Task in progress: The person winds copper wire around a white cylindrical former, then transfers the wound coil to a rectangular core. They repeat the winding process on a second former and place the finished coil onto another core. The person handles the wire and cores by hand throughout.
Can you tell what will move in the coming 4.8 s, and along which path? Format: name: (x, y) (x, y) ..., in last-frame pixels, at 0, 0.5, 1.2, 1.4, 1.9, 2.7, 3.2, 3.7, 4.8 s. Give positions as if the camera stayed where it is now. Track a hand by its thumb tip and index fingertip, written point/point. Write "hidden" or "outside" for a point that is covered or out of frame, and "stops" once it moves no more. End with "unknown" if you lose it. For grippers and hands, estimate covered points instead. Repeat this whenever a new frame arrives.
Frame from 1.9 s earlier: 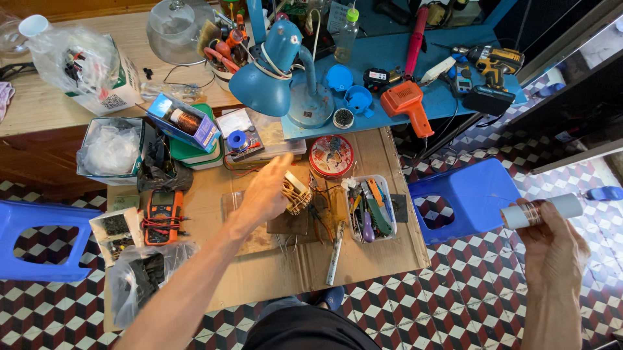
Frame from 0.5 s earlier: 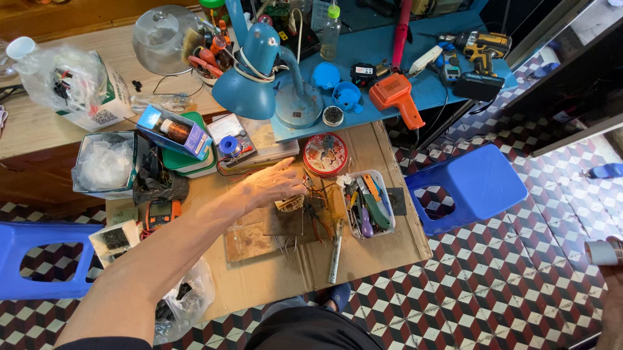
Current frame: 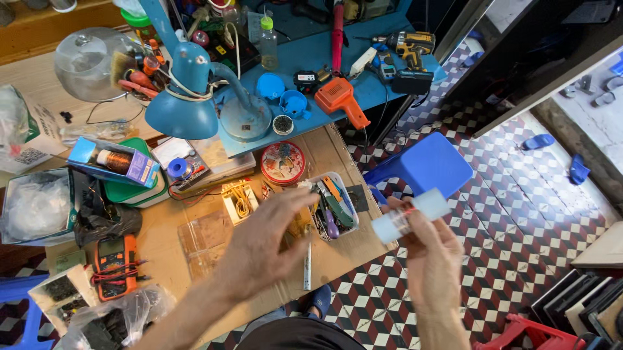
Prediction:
white cylindrical former wound with copper wire: (410, 216) (287, 202) (231, 213) (220, 229) (242, 257) (243, 328) (257, 319) (273, 313) (274, 313)
left hand: (309, 243)/(309, 201) (296, 220)/(285, 187) (230, 233)/(211, 197) (231, 243)/(205, 213) (236, 276)/(235, 242) outside/(246, 312) (247, 320)/(250, 309) (258, 295)/(273, 291) (261, 300)/(268, 294)
right hand: (417, 219)/(411, 209) (322, 214)/(314, 207) (269, 262)/(264, 256) (288, 254)/(282, 250) (268, 224)/(258, 225) (249, 269)/(249, 265) (240, 245)/(240, 241) (239, 268)/(238, 262) (266, 285)/(262, 283)

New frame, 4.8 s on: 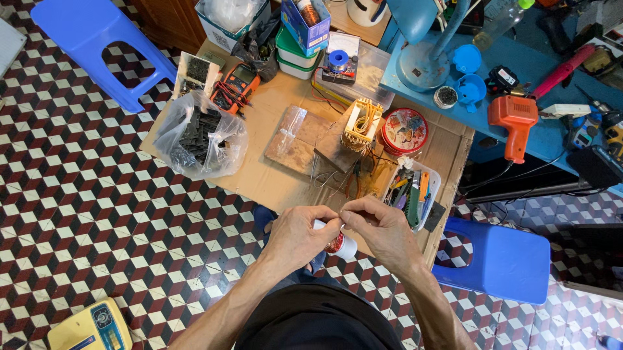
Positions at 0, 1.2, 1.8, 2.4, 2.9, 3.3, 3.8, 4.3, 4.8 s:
white cylindrical former wound with copper wire: (335, 241) (335, 240) (325, 207) (312, 200) (253, 202) (261, 219) (318, 231) (342, 234) (356, 195)
left hand: (337, 223)/(340, 225) (340, 221)/(343, 229) (325, 199)/(328, 197) (305, 194)/(316, 193) (264, 207)/(253, 191) (282, 228)/(261, 204) (323, 233)/(318, 219) (343, 229)/(340, 223) (356, 181)/(357, 186)
right hand: (345, 217)/(341, 213) (337, 209)/(333, 204) (356, 191)/(348, 189) (346, 205)/(331, 201) (328, 238)/(318, 251) (302, 255)/(300, 246) (345, 221)/(350, 219) (367, 202)/(370, 200) (380, 172)/(381, 169)

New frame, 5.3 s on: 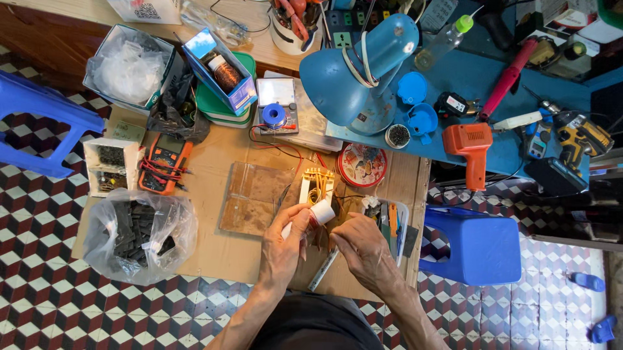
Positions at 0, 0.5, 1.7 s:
white cylindrical former wound with copper wire: (309, 220) (322, 218) (329, 211)
left hand: (305, 215)/(311, 209) (303, 204)/(322, 215) (318, 207)/(331, 201)
right hand: (333, 237)/(336, 236) (336, 220)/(334, 205) (345, 212)/(337, 207)

